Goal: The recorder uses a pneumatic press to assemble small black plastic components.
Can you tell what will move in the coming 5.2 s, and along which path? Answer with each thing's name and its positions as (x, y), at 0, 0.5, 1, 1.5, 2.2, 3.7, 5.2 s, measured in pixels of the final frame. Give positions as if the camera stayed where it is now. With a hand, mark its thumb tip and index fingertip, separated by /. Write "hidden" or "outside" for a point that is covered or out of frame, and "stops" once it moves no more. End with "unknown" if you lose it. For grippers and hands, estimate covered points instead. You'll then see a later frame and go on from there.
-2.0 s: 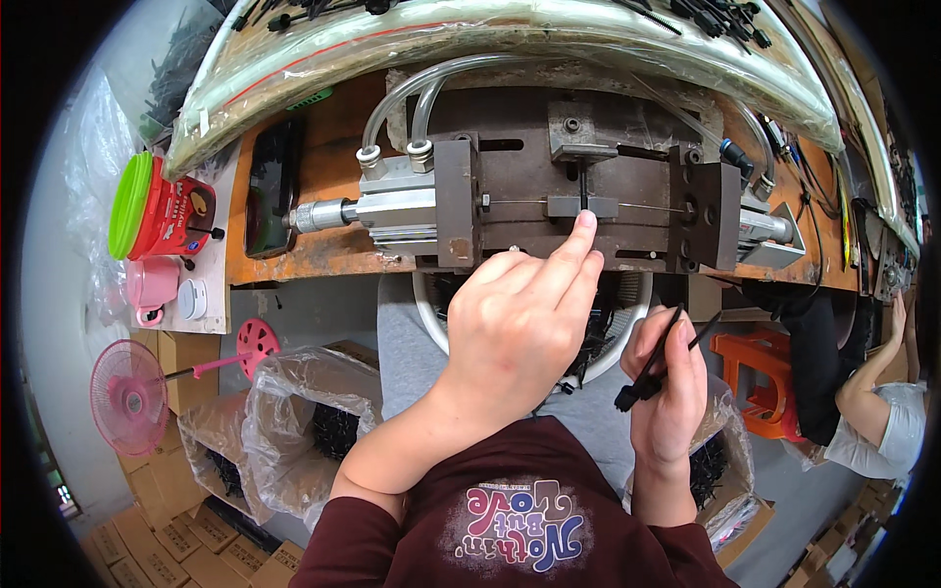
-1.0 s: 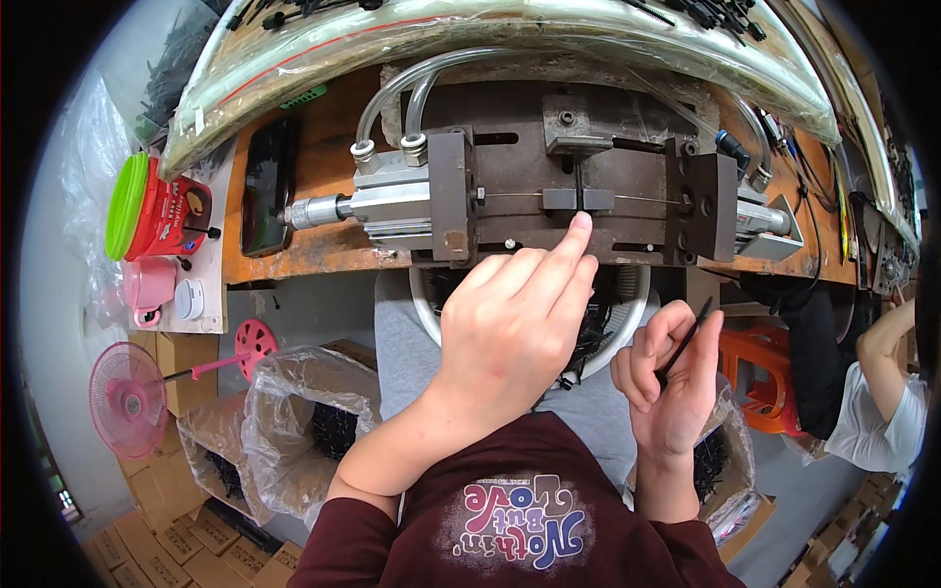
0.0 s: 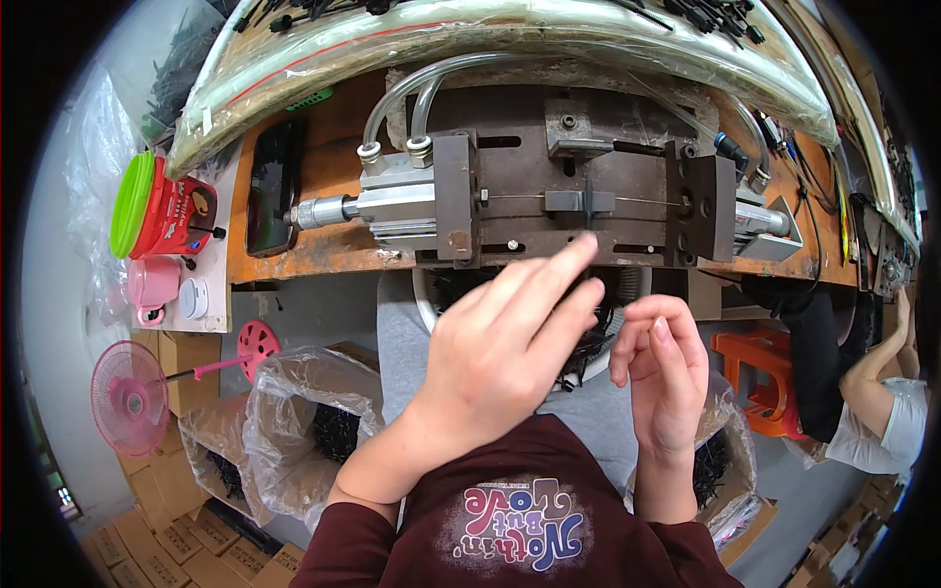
black plastic cable tie: (588, 206) (576, 183) (579, 226) hidden hidden hidden hidden
white basket of black parts: (595, 326) (595, 326) (595, 326) (525, 321) (534, 325) (544, 316) (597, 333)
left hand: (578, 323)/(590, 288) (576, 291)/(579, 260) (410, 314)/(415, 306) (425, 277)/(408, 240) (416, 260)/(421, 245) (435, 276)/(429, 253) (600, 267)/(620, 193)
right hand: (661, 318)/(630, 310) (661, 334)/(630, 337) (585, 387)/(578, 350) (535, 330)/(522, 287) (589, 366)/(604, 326) outside outside

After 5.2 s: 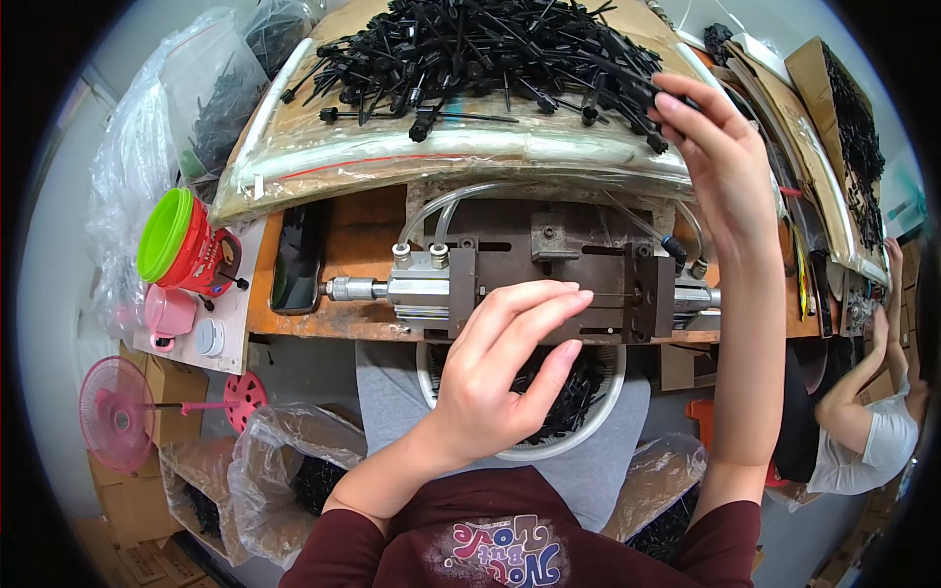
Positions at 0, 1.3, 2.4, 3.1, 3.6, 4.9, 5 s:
bunch of black cable ties: (662, 97) (660, 309) (623, 378) (660, 378) (621, 407) (621, 425) (623, 424)
black plastic cable tie: hidden (558, 287) (556, 317) hidden hidden hidden hidden
black plastic cable tie: hidden hidden (585, 393) (556, 284) (555, 304) hidden hidden
black plastic cable tie: hidden hidden hidden hidden (588, 402) (554, 283) (556, 287)
left hand: (566, 345)/(579, 295) (550, 374)/(555, 355) (566, 432)/(585, 376) (549, 363)/(555, 343) (578, 423)/(600, 384) (552, 374)/(558, 346) (554, 384)/(559, 355)
right hand: (668, 104)/(657, 81) (668, 343)/(684, 309) (628, 391)/(640, 378) (658, 386)/(673, 364) (618, 408)/(618, 391) (683, 366)/(671, 341) (689, 367)/(679, 343)

